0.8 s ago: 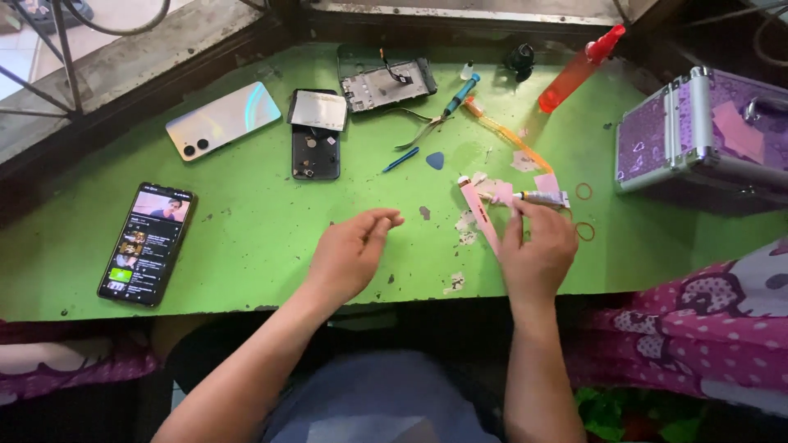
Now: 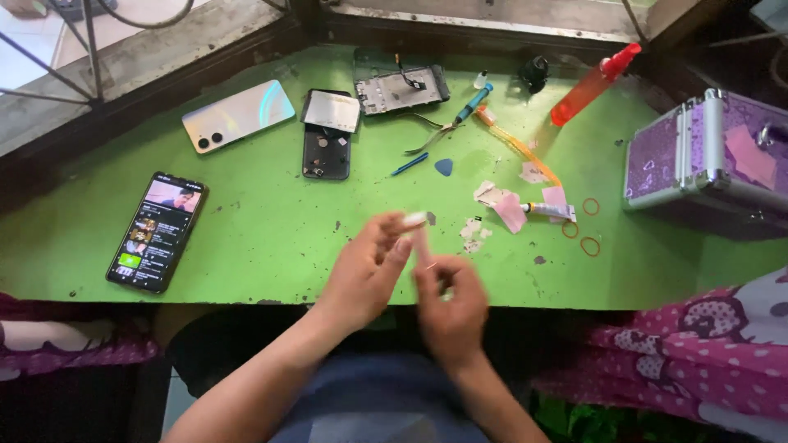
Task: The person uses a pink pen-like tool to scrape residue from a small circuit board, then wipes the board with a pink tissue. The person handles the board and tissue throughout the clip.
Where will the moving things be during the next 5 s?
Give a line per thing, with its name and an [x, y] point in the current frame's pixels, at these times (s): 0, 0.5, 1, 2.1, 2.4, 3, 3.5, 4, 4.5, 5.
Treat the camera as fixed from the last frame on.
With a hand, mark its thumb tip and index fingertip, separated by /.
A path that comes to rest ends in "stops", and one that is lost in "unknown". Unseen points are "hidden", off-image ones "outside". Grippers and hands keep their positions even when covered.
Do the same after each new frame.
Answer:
pink pen-like tool: [422, 250] [356, 283] hidden [343, 262] [347, 253] [356, 235] [351, 217] [369, 248] [325, 284] [330, 287]
left hand: [413, 240]/[407, 217] [385, 289]/[395, 273] [409, 270]/[401, 272] [381, 264]/[374, 250] [388, 263]/[385, 273] [352, 200]/[371, 231] [338, 186]/[372, 195] [379, 251]/[379, 228] [377, 284]/[379, 265] [383, 286]/[386, 267]
right hand: [418, 266]/[428, 273] [409, 259]/[422, 293] [407, 246]/[412, 279] [392, 237]/[401, 265] [390, 233]/[394, 273] [397, 237]/[390, 266] [355, 306]/[351, 297] [407, 234]/[400, 255] [393, 268]/[393, 292] [397, 272]/[394, 288]

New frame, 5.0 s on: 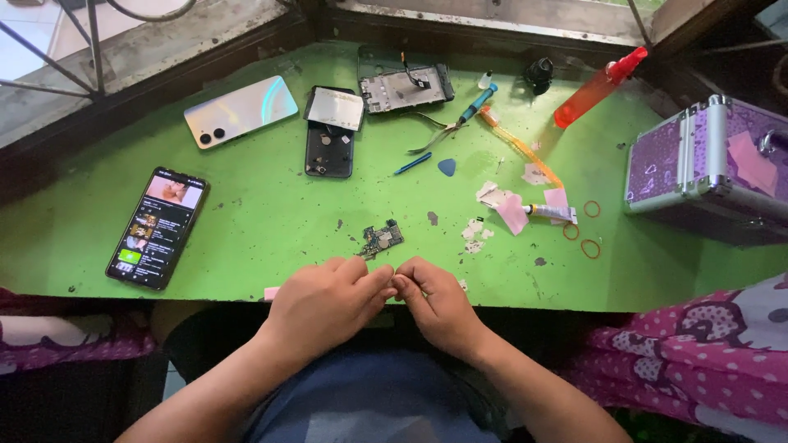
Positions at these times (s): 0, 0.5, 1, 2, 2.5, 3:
pink pen-like tool: [331, 288] [328, 288] [326, 288] [288, 267] [401, 226] [442, 204]
orange toothbrush: [523, 148] [523, 148] [523, 148] [523, 148] [521, 144] [582, 169]
left hand: [385, 287]/[388, 268] [384, 289]/[385, 273] [384, 289]/[378, 276] [304, 263]/[314, 245] [437, 235]/[441, 228] [431, 219]/[451, 210]
right hand: [399, 273]/[396, 289] [396, 280]/[397, 289] [400, 279]/[395, 283] [512, 187]/[509, 186] [531, 154]/[531, 143] [569, 193]/[562, 208]

